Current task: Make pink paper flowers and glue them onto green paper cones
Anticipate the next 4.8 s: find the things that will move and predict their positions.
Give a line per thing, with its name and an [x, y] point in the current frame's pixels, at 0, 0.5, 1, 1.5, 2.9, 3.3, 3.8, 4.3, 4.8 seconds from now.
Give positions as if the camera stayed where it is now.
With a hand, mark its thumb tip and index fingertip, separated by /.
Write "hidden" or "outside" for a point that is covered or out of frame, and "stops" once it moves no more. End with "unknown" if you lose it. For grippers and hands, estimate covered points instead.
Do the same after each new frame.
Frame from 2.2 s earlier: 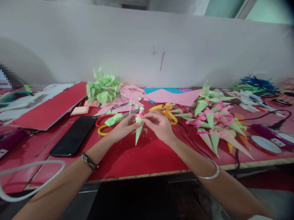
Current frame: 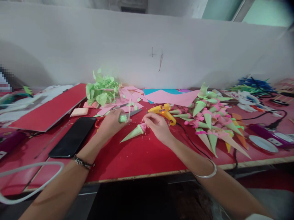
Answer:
green paper cone with pink top: [136, 131] [136, 131] [136, 131] [136, 131] [132, 121] [135, 122] [139, 126] stops
light green clay lump: [123, 119] [134, 127] [135, 127] hidden [112, 125] stops
left hand: [130, 120]/[125, 115] [138, 128]/[137, 119] [140, 129]/[137, 121] [129, 125]/[129, 112] [132, 114]/[133, 106] [137, 119]/[137, 111] [141, 123]/[141, 113] stops
right hand: [145, 119]/[143, 122] [138, 127]/[135, 125] [140, 126]/[138, 128] [144, 118]/[144, 118] [145, 117]/[144, 116] [147, 115]/[145, 112] [143, 120]/[140, 118] [143, 120]/[141, 119] [144, 118]/[145, 118]

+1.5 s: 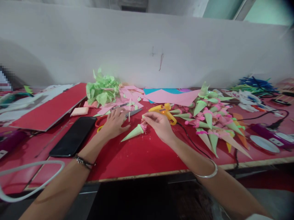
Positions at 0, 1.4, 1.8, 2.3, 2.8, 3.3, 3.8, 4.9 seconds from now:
green paper cone with pink top: [136, 131] [131, 120] [135, 122] [139, 126] [138, 127] [138, 127] [142, 128] hidden
light green clay lump: hidden [112, 125] [112, 125] [112, 125] [112, 125] [112, 125] [112, 125] [134, 128]
left hand: [129, 124]/[129, 112] [132, 114]/[133, 106] [137, 119]/[137, 111] [141, 123]/[141, 113] [142, 123]/[143, 113] [141, 123]/[141, 112] [143, 129]/[144, 120] [139, 128]/[137, 120]
right hand: [144, 117]/[144, 117] [145, 117]/[144, 116] [147, 114]/[145, 112] [143, 120]/[140, 118] [143, 120]/[141, 119] [144, 118]/[145, 118] [148, 114]/[147, 117] [139, 126]/[135, 125]

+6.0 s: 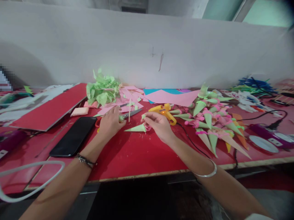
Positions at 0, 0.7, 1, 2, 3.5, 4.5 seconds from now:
light green clay lump: [121, 118] [110, 122] stops
left hand: [125, 120]/[122, 109] [140, 127]/[142, 118] [140, 124]/[143, 119] [142, 122]/[140, 127] [135, 116]/[137, 118] [129, 110]/[126, 119]
right hand: [145, 118]/[145, 117] [145, 119]/[147, 121] [143, 126]/[144, 126] [141, 124]/[140, 124] [145, 117]/[144, 116] [144, 120]/[142, 124]

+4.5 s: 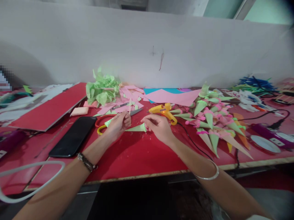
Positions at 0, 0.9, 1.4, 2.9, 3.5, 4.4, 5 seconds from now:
left hand: [128, 110]/[126, 119] [131, 112]/[133, 115] [132, 114]/[133, 111] [136, 116]/[136, 119] [138, 120]/[141, 119] [137, 118]/[137, 119] [139, 120]/[135, 124]
right hand: [144, 120]/[142, 123] [145, 120]/[140, 121] [147, 120]/[139, 119] [144, 119]/[140, 120] [142, 122]/[140, 124] [144, 119]/[142, 118] [145, 117]/[146, 122]

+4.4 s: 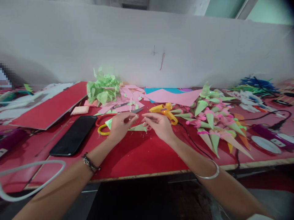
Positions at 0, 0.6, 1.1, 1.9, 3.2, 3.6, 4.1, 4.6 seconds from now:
green paper cone with pink top: [140, 128] [140, 128] [140, 128] [140, 128] [143, 123] [143, 121] [135, 115] [138, 116]
left hand: [138, 118]/[138, 118] [140, 119]/[136, 124] [135, 114]/[134, 115] [134, 120]/[140, 119] [146, 125]/[149, 125] [146, 125]/[145, 128] [135, 114]/[139, 116] [138, 114]/[143, 117]
right hand: [145, 119]/[142, 117] [146, 116]/[147, 122] [145, 118]/[145, 118] [146, 117]/[146, 117] [146, 118]/[146, 116] [146, 118]/[149, 118] [148, 117]/[147, 117] [147, 119]/[146, 119]

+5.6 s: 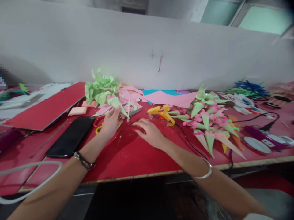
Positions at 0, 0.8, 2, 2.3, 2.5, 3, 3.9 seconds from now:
green paper cone with pink top: [117, 105] [118, 108] [139, 121] [139, 122] [139, 123] [138, 131] [138, 132]
left hand: [121, 105]/[121, 112] [124, 108]/[123, 114] [144, 128]/[143, 128] [143, 128]/[142, 131] [144, 134]/[143, 136] [100, 126]/[104, 127] [65, 150]/[65, 135]
right hand: [137, 130]/[131, 127] [134, 125]/[134, 125] [144, 113]/[143, 110] [137, 122]/[138, 109] [137, 123]/[137, 112] [135, 128]/[133, 120] [135, 129]/[131, 121]

